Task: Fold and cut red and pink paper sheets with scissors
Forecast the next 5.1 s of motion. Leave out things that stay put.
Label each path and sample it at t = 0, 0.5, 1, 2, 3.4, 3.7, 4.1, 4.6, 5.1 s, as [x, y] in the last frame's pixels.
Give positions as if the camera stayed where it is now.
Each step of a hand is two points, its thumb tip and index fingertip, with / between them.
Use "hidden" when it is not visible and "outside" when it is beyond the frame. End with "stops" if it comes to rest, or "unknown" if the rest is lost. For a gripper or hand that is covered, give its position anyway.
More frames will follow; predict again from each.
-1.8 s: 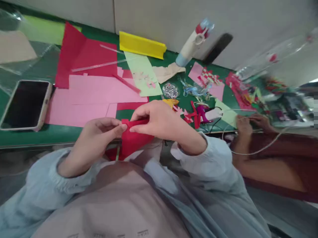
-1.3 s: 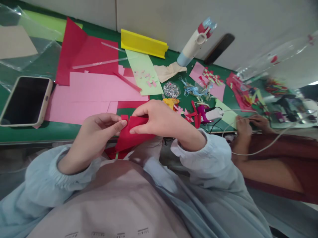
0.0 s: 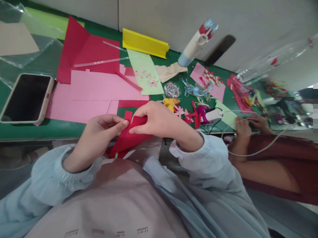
red paper sheet: [130, 137] [128, 141] [132, 138] [136, 146] [136, 149] [137, 148] [136, 147] [135, 149] [135, 146]
long red paper strip: [128, 117] [128, 119] [129, 119] [128, 116] [128, 124] [126, 123] [128, 125] stops
left hand: [129, 123]/[125, 126] [131, 129]/[125, 131] [132, 126]/[127, 128] [129, 126]/[123, 129] [129, 136]/[123, 136] [129, 135]/[121, 136] [125, 136]/[119, 134] stops
right hand: [131, 130]/[146, 126] [132, 130]/[147, 127] [133, 135]/[149, 125] [132, 136]/[136, 132] [128, 142]/[136, 136] [129, 142]/[130, 136] [129, 139]/[127, 134] [127, 143]/[125, 136] [128, 140]/[128, 134]

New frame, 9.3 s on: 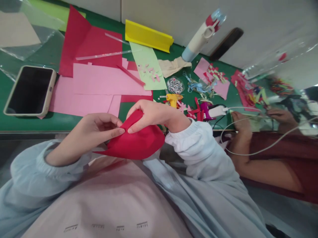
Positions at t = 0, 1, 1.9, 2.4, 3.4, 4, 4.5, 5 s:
long red paper strip: [131, 120] [134, 115] [134, 112] [135, 117] [136, 112] [138, 116] [124, 122] [136, 111]
right hand: [128, 133]/[129, 126] [128, 132]/[129, 128] [126, 134]/[128, 130] [126, 137]/[129, 127] [125, 137]/[127, 131] [126, 138]/[126, 131] [125, 138]/[125, 133] [122, 135]/[124, 128]

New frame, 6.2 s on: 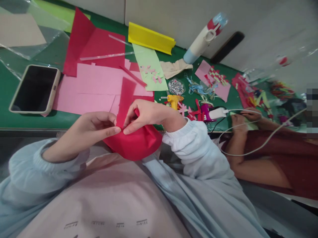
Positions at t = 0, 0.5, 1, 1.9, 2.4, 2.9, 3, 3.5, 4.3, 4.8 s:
red paper sheet: [135, 142] [132, 144] [135, 127] [107, 101] stops
long red paper strip: [125, 103] [117, 93] [91, 90] [108, 132] [117, 133] [122, 124] [122, 123] [122, 116] [115, 128] [116, 126]
left hand: [120, 130]/[117, 130] [120, 125]/[115, 124] [96, 107]/[92, 111] [115, 122]/[112, 123] [120, 129]/[118, 134] [120, 140]/[118, 144] [118, 141]/[116, 147] [117, 124]/[117, 124] [117, 122]/[113, 125] [117, 122]/[113, 124]
right hand: [124, 135]/[124, 132] [126, 135]/[124, 133] [149, 108]/[148, 107] [113, 105]/[116, 109] [118, 106]/[120, 108] [131, 96]/[133, 100] [131, 95]/[134, 100] [119, 103]/[122, 106] [117, 123]/[117, 121] [117, 123]/[118, 124]

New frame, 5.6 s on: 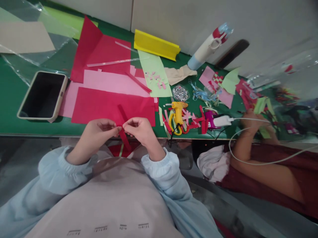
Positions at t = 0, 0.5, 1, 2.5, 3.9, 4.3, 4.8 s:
long red paper strip: [122, 131] [120, 130] [124, 134] [120, 129] [128, 145] [129, 137] [134, 133]
left hand: [123, 129]/[118, 130] [122, 126]/[116, 129] [121, 123]/[116, 126] [118, 116]/[113, 117] [128, 134]/[130, 139] [136, 138]/[133, 144] [134, 143]/[132, 149]
right hand: [123, 127]/[123, 127] [129, 121]/[129, 123] [127, 134]/[125, 135] [144, 145]/[142, 144] [127, 127]/[132, 128] [135, 120]/[140, 123] [142, 117]/[146, 121]

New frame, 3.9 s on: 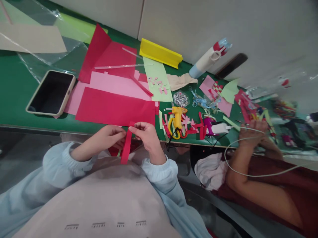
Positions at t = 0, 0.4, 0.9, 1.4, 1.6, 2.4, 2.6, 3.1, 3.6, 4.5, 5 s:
long red paper strip: [127, 144] [129, 137] [134, 134] [136, 131] [137, 129] [134, 111] [129, 106] [124, 103] [116, 98] [122, 105] [122, 107]
narrow red paper strip: [142, 87] [142, 87] [142, 87] [142, 87] [142, 87] [142, 87] [142, 87] [136, 85] [133, 87] [129, 110] [126, 107]
left hand: [128, 134]/[130, 139] [136, 138]/[132, 144] [133, 143]/[131, 149] [131, 140]/[128, 146] [130, 140]/[124, 146] [122, 106]/[114, 113] [123, 102]/[118, 108] [122, 100]/[119, 105] [113, 95]/[111, 100] [120, 98]/[117, 101] [119, 99]/[114, 105]
right hand: [128, 127]/[132, 128] [136, 121]/[140, 124] [143, 119]/[146, 123] [149, 116]/[152, 120] [149, 117]/[152, 120] [151, 107]/[153, 107] [147, 93]/[146, 94] [143, 91]/[139, 90] [145, 92]/[139, 90] [137, 115]/[131, 110] [132, 116]/[130, 115]

